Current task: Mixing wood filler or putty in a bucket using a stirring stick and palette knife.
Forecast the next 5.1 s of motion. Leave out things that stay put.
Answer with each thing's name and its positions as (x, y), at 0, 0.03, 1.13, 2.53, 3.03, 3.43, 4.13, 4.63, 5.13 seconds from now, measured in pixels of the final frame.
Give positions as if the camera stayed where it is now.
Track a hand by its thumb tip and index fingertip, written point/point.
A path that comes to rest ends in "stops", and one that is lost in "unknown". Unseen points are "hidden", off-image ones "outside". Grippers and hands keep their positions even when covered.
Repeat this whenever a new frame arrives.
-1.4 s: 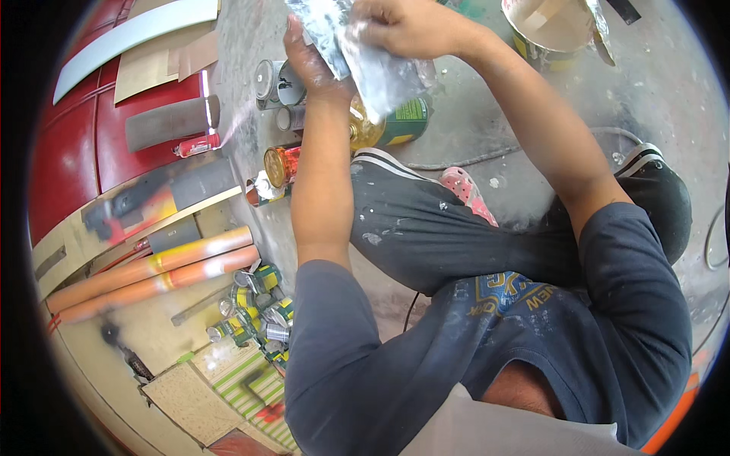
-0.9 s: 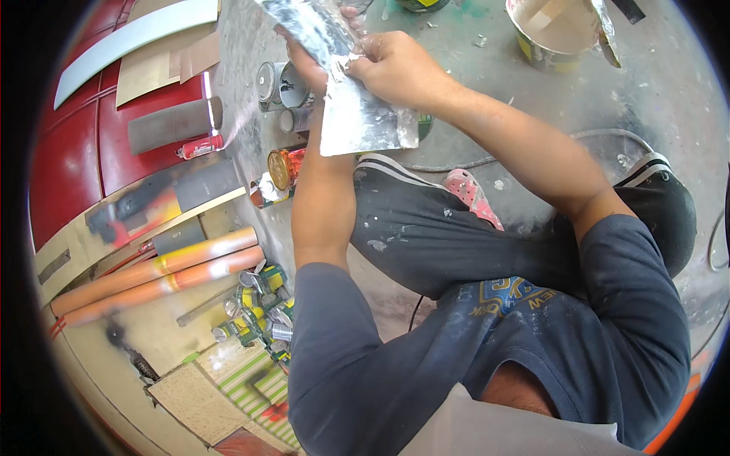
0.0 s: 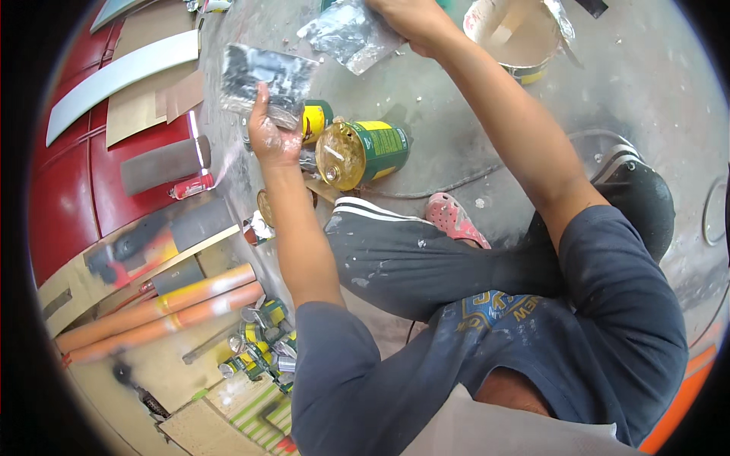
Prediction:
putty-smeared metal scraper blade: (268, 83) (273, 82) (342, 72) (328, 57) (308, 63) (268, 67) (346, 75) (321, 86) (325, 98)
putty-smeared metal scraper blade: (352, 34) (349, 35) (416, 98) hidden (363, 23) (347, 67) (374, 83) (397, 96) (390, 133)
left hand: (268, 85)/(274, 74) (270, 85)/(276, 75) (346, 76)/(339, 72) (311, 62)/(340, 43) (312, 66)/(302, 54) (269, 69)/(274, 59) (301, 74)/(362, 44) (280, 78)/(327, 54) (269, 79)/(333, 56)
right hand: outside outside (408, 89)/(410, 75) (375, 51)/(379, 53) (359, 47)/(363, 29) (357, 49)/(363, 43) outside (358, 61)/(358, 52) (346, 106)/(341, 97)

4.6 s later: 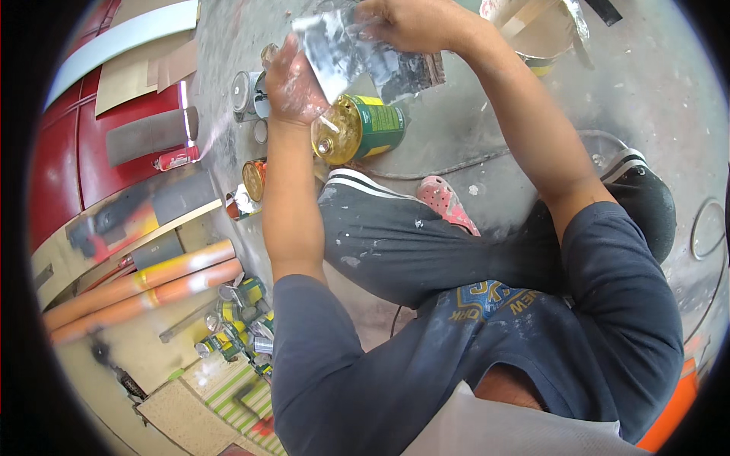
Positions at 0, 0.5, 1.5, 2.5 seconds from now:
putty-smeared metal scraper blade: (330, 51) (331, 64) (310, 64) (329, 86)
putty-smeared metal scraper blade: (406, 71) (394, 107) (404, 95) (396, 76)
left hand: (288, 37)/(340, 20) (276, 38)/(345, 24) (241, 37)/(321, 5) (319, 55)/(352, 32)
right hand: (372, 30)/(371, 23) (352, 75)/(347, 66) (360, 49)/(368, 44) (366, 18)/(371, 14)

